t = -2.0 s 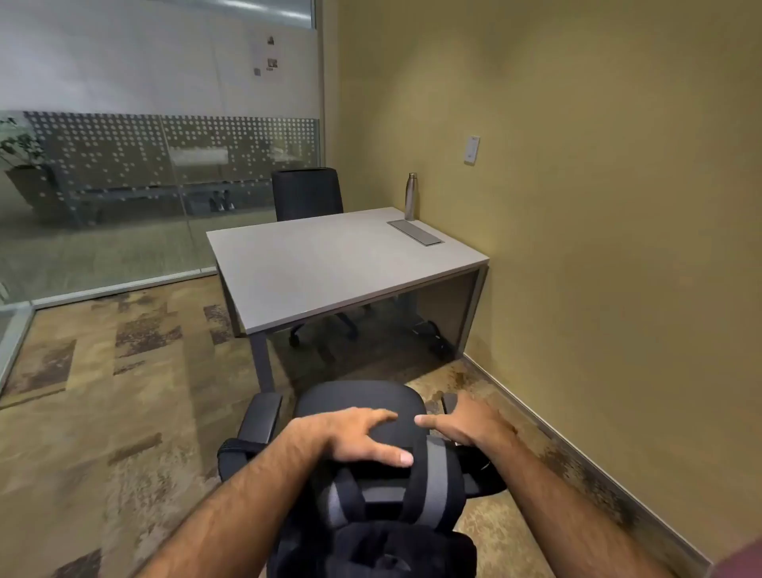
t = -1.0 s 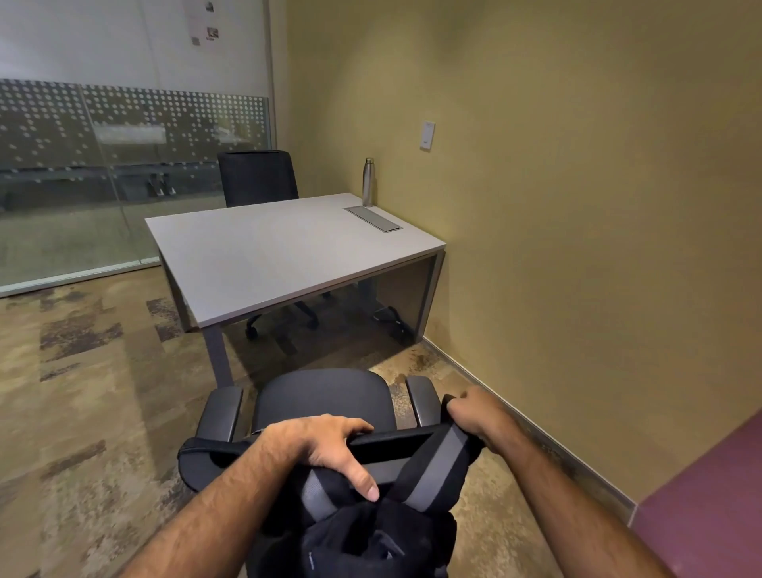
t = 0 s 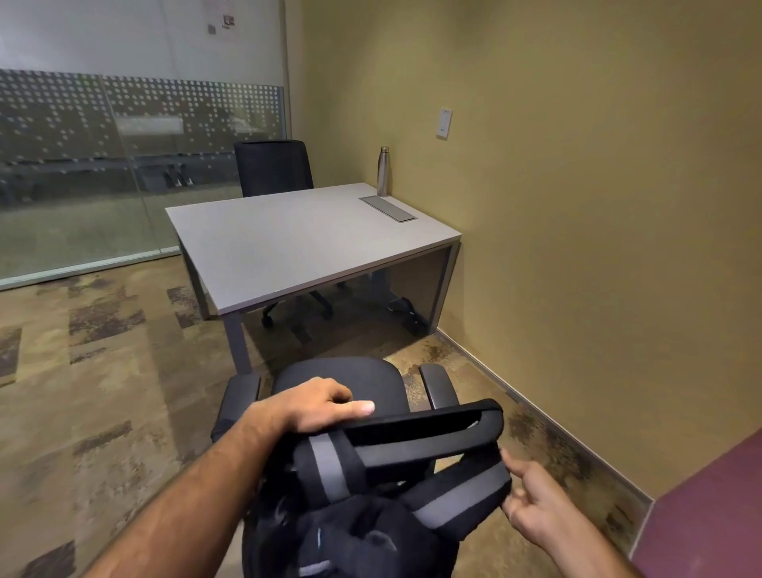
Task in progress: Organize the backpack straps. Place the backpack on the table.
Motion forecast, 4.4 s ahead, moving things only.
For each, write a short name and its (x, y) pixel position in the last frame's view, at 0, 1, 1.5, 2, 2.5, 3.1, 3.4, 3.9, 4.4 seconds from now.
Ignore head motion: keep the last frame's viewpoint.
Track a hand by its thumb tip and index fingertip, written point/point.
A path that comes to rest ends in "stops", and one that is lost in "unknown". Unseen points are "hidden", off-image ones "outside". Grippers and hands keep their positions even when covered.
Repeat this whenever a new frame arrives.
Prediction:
black backpack with grey-striped straps: (363, 534) (334, 530) (329, 550) outside outside (556, 514) (668, 444) (676, 353) (661, 308)
left hand: (375, 404)/(344, 422) (300, 400)/(252, 418) (286, 418)/(238, 439) (288, 501)/(240, 522) (389, 548)/(349, 548) (623, 502)/(571, 502) (720, 382)/(655, 378) (687, 281)/(679, 302) (667, 256)/(642, 278)
right hand: (493, 459)/(489, 447) (471, 432)/(466, 427) (471, 427)/(467, 432) (450, 458)/(440, 460) (478, 497)/(467, 504) (575, 388)/(613, 402) (608, 319)/(668, 332) (642, 232)/(648, 264) (698, 267)/(697, 266)

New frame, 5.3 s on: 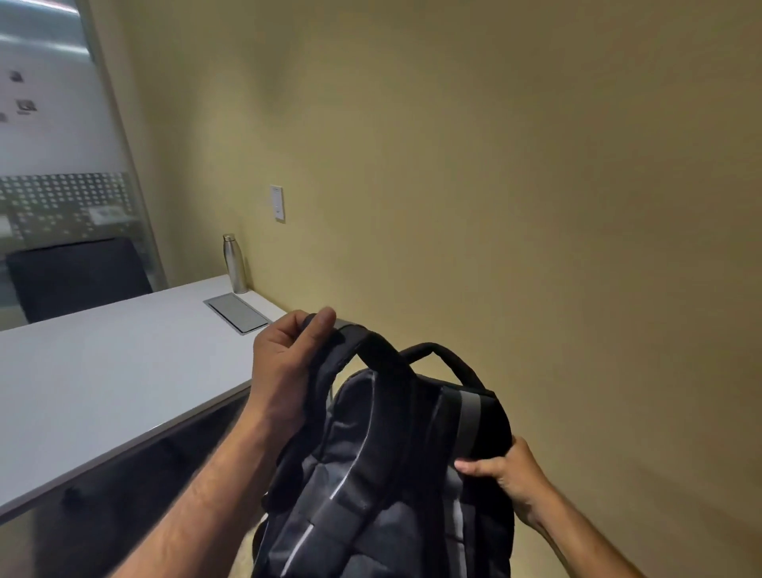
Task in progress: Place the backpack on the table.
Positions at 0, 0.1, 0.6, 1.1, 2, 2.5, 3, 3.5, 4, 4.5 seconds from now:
black backpack with grey-striped straps: (387, 489) (364, 448) (340, 362) (310, 282) (258, 260) (262, 274) (263, 275) (262, 282) stops
left hand: (331, 311)/(318, 344) (303, 303)/(294, 333) (261, 316)/(263, 329) (271, 245)/(264, 249) (244, 221)/(237, 219) (250, 238)/(244, 234) (246, 243)/(240, 233) (254, 246)/(234, 230) (268, 274)/(243, 253) (258, 318)/(231, 286)
right hand: (451, 474)/(454, 444) (422, 440)/(428, 416) (350, 330)/(359, 300) (318, 252)/(326, 228) (259, 230)/(270, 221) (261, 242)/(276, 240) (267, 246)/(291, 231) (264, 242)/(284, 218) (280, 266)/(296, 238) (283, 304)/(301, 269)

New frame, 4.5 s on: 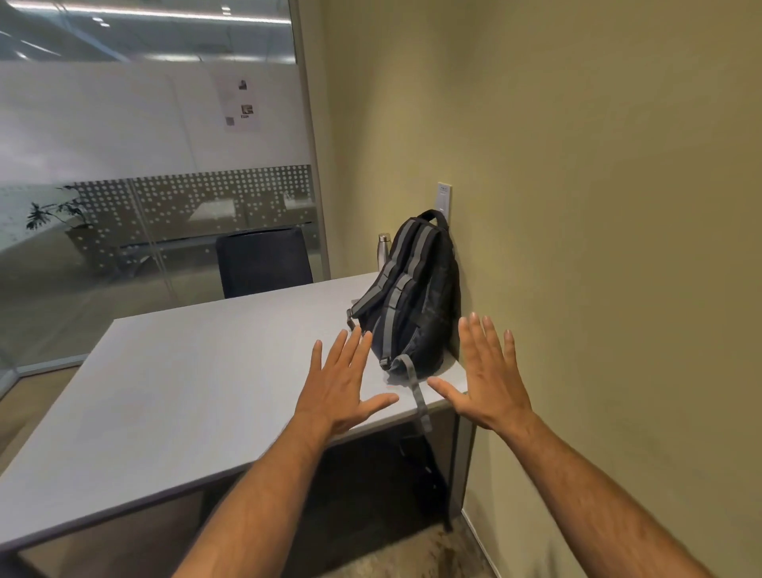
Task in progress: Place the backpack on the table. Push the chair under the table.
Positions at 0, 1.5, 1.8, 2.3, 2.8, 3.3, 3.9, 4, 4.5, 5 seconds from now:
left hand: (394, 392)/(368, 332) outside unknown
right hand: (432, 377)/(464, 319) outside unknown

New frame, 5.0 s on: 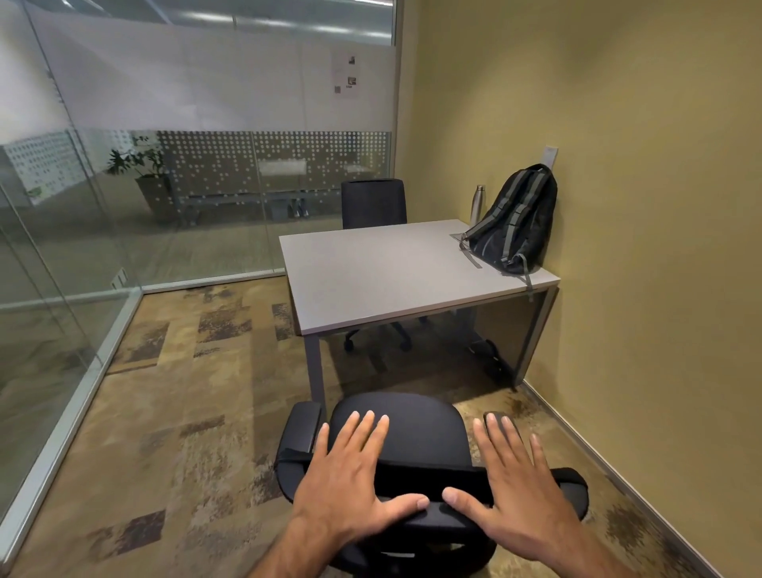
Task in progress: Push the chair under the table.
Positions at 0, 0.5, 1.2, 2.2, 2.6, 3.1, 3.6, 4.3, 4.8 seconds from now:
black office chair with armrests: (411, 483) (420, 471) (467, 436) (492, 394) (493, 383) (481, 375) (466, 354) (442, 339) (437, 331)
left hand: (427, 497)/(383, 410) (447, 469)/(402, 389) (538, 406)/(474, 352) (579, 336)/(515, 310) (576, 327)/(515, 299) (557, 309)/(499, 289) (525, 286)/(475, 270) (480, 262)/(440, 248) (469, 256)/(433, 242)
right hand: (448, 490)/(483, 418) (467, 462)/(498, 400) (550, 399)/(553, 353) (579, 337)/(565, 303) (579, 324)/(565, 290) (560, 308)/(547, 277) (527, 285)/(520, 259) (483, 261)/(482, 240) (474, 254)/(473, 233)

